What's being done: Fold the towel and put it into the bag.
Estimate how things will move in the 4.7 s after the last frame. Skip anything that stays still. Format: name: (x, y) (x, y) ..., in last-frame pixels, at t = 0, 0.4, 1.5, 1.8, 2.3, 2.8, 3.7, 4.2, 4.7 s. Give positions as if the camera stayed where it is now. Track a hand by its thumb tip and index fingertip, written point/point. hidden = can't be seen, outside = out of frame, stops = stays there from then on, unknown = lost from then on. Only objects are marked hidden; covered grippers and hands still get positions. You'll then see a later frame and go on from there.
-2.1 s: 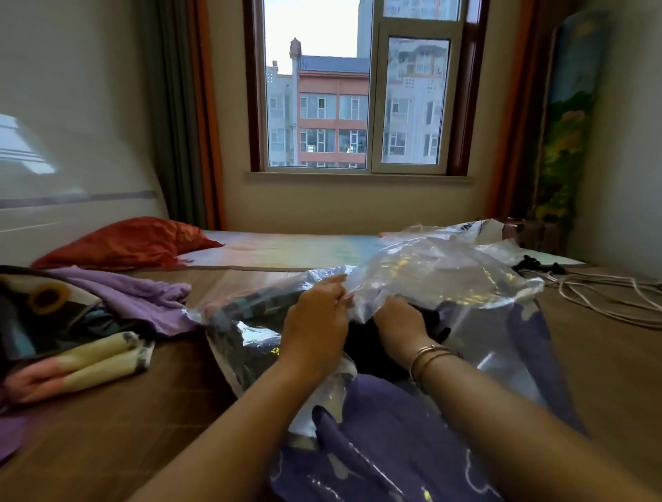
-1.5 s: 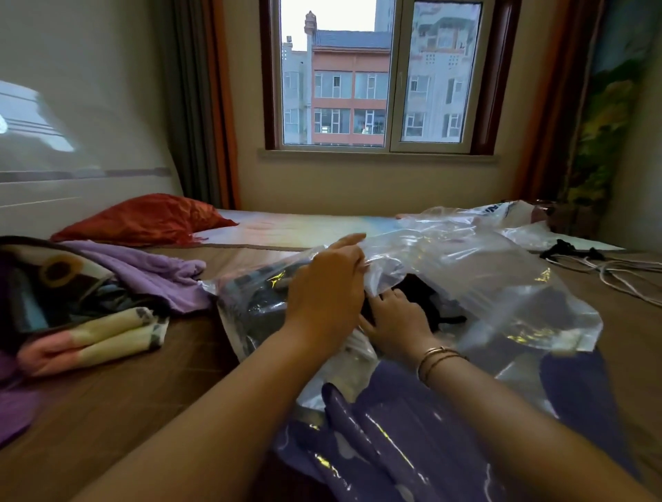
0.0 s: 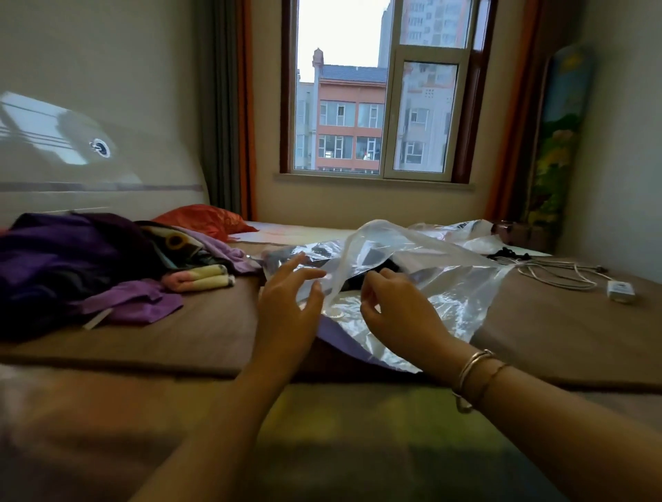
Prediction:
purple towel: (134, 302) (134, 302) (166, 310) (204, 339) (245, 355) (296, 416) (365, 464) (366, 450) (401, 400)
left hand: (319, 280)/(325, 269) (153, 341)/(167, 324) (123, 350)/(128, 330) (175, 346)/(152, 322) (228, 362)/(225, 363) (275, 366)/(282, 380) (312, 313)/(332, 316) (349, 346)/(353, 378) (331, 349)/(357, 414)
right hand: (363, 293)/(365, 296) (233, 324)/(232, 316) (185, 342)/(182, 352) (267, 347)/(246, 384) (277, 399)/(286, 389) (320, 401)/(308, 387) (367, 397)/(395, 443) (416, 355)/(378, 354) (473, 321)/(432, 305)

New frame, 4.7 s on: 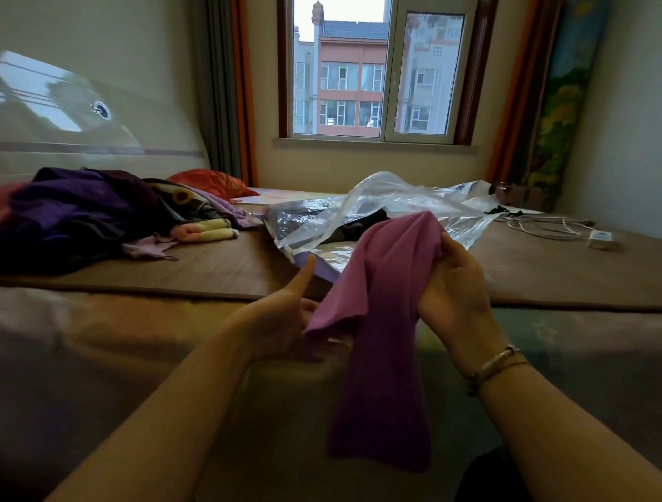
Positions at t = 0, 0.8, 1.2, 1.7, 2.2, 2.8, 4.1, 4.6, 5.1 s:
purple towel: (385, 321) (355, 376) (360, 364) (352, 364) (342, 351) (338, 377) (335, 337) (335, 369) (332, 373)
left hand: (319, 260)/(342, 317) (310, 291)/(300, 278) (305, 297)/(292, 277) (299, 327)/(289, 319) (255, 251)/(267, 240) (259, 278)/(264, 256) (248, 257)/(249, 258) (258, 276)/(259, 306) (263, 314)/(253, 329)
right hand: (436, 235)/(403, 222) (394, 281)/(382, 281) (406, 271)/(392, 265) (398, 302)/(386, 268) (443, 262)/(457, 262) (446, 282)/(432, 279) (424, 263)/(424, 262) (420, 297)/(418, 308) (411, 324)/(434, 323)

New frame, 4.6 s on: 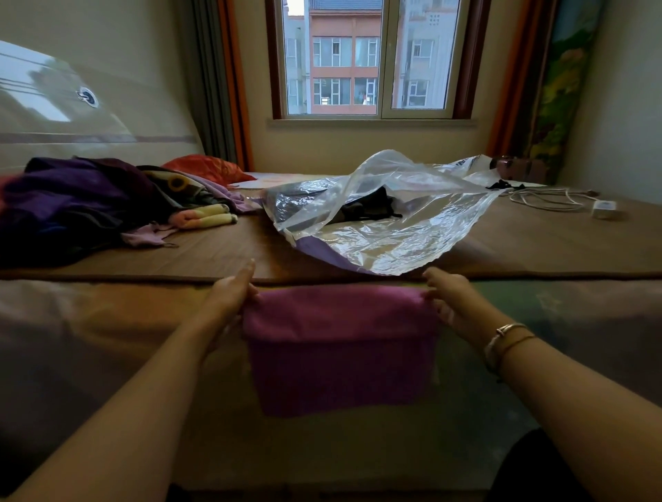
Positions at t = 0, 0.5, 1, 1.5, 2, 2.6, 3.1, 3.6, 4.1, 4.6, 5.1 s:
clear plastic storage bag with purple print: (381, 214) (381, 214) (381, 214) (381, 214) (381, 214) (381, 214) (381, 214) (381, 214) (373, 160) (354, 127) (355, 152)
purple towel: (341, 347) (338, 350) (338, 345) (361, 307) (357, 322) (371, 332) (380, 294) (396, 285) (394, 247) (324, 223) (317, 221)
left hand: (260, 258)/(262, 288) (267, 296)/(258, 311) (258, 300)/(249, 290) (275, 280)/(278, 254) (285, 301)/(276, 281) (307, 257)/(302, 264) (373, 214)/(357, 232) (361, 238)/(357, 237) (329, 209)/(319, 196) (287, 150)/(285, 154) (293, 180)/(283, 171)
right hand: (424, 273)/(422, 283) (415, 300)/(438, 298) (426, 302)/(422, 290) (445, 267)/(439, 243) (428, 287)/(433, 273) (426, 262)/(436, 268) (387, 223)/(368, 226) (410, 255)/(399, 253) (393, 210)/(374, 201) (325, 194)/(319, 195) (325, 227)/(310, 228)

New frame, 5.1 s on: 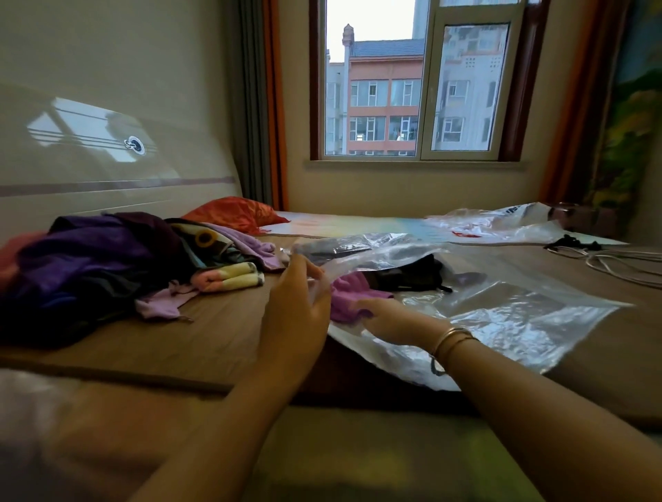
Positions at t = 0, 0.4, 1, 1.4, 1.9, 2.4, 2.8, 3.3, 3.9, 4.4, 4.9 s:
clear plastic storage bag with purple print: (445, 300) (435, 378) (434, 270) (434, 270) (434, 270) (434, 270) (434, 270) (434, 270) (434, 270) (434, 270) (402, 288)
yellow and pink towel: (227, 277) (227, 277) (227, 277) (223, 277) (213, 296) (232, 376) (237, 412) (234, 427) (259, 424) (390, 485) (452, 318)
left hand: (332, 275)/(318, 259) (301, 352)/(286, 323) (126, 368)/(138, 353) (165, 335)/(156, 317) (160, 336)/(152, 320) (171, 372)/(182, 385) (183, 419)/(204, 442) (182, 411)/(206, 426) (240, 447)/(212, 417) outside/(406, 437) (399, 320)/(386, 317)
right hand: (366, 317)/(347, 314) (359, 367)/(351, 369) (195, 331)/(198, 320) (214, 293)/(217, 287) (213, 321)/(218, 322) (248, 441)/(245, 444) (316, 391)/(309, 401) (263, 412)/(276, 425) (305, 487)/(333, 408) (452, 491)/(435, 433) (483, 305)/(467, 304)

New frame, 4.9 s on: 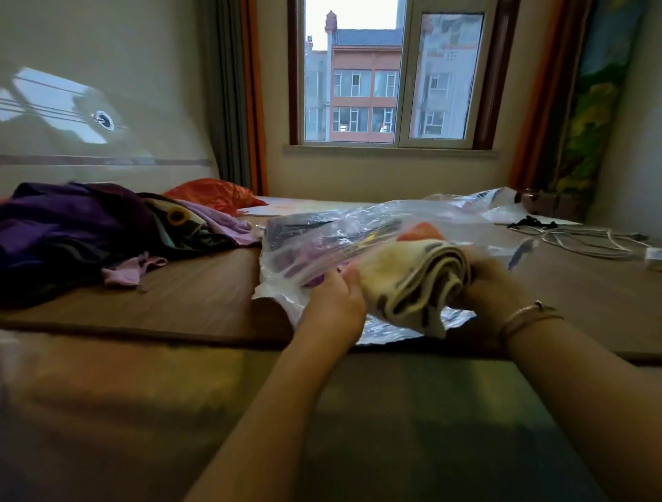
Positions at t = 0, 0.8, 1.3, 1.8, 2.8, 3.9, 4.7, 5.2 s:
clear plastic storage bag with purple print: (362, 243) (390, 269) (382, 284) (386, 281) (399, 280) stops
yellow and pink towel: (412, 277) (403, 285) (398, 262) stops
pink paw-print towel: (131, 270) (131, 270) (131, 270) (131, 270) (131, 270) (142, 317) (346, 345) (395, 398)
left hand: (354, 263)/(345, 266) (366, 338)/(359, 312) (357, 333)/(352, 331) (368, 335)/(368, 329) (25, 331)/(50, 313) (188, 332)/(186, 326) (352, 308)/(352, 306) (328, 308)/(323, 305)
right hand: (432, 254)/(417, 253) (376, 321)/(366, 290) (390, 277)/(368, 265) (401, 314)/(369, 276) (106, 303)/(111, 304) (199, 335)/(168, 334) (345, 392)/(350, 347) (403, 390)/(390, 379)

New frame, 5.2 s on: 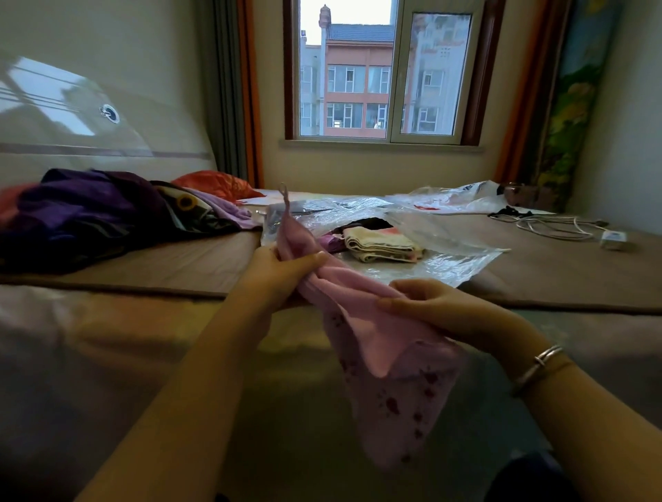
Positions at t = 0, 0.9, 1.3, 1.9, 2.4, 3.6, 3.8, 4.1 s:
pink paw-print towel: (378, 336) (329, 353) (344, 359) (331, 368) (342, 369) (312, 337) (324, 350) (380, 325)
left hand: (325, 255)/(321, 253) (328, 276)/(325, 282) (328, 273)/(332, 271) (329, 272)/(329, 267) (330, 268)/(338, 261) (303, 242)/(301, 216) (281, 238)/(273, 244) (336, 272)/(312, 271)
right hand: (379, 306)/(372, 309) (363, 280)/(365, 268) (334, 285)/(328, 267) (332, 273)/(330, 274) (338, 272)/(343, 279) (331, 338)/(326, 323) (345, 311)/(332, 304) (388, 263)/(369, 268)

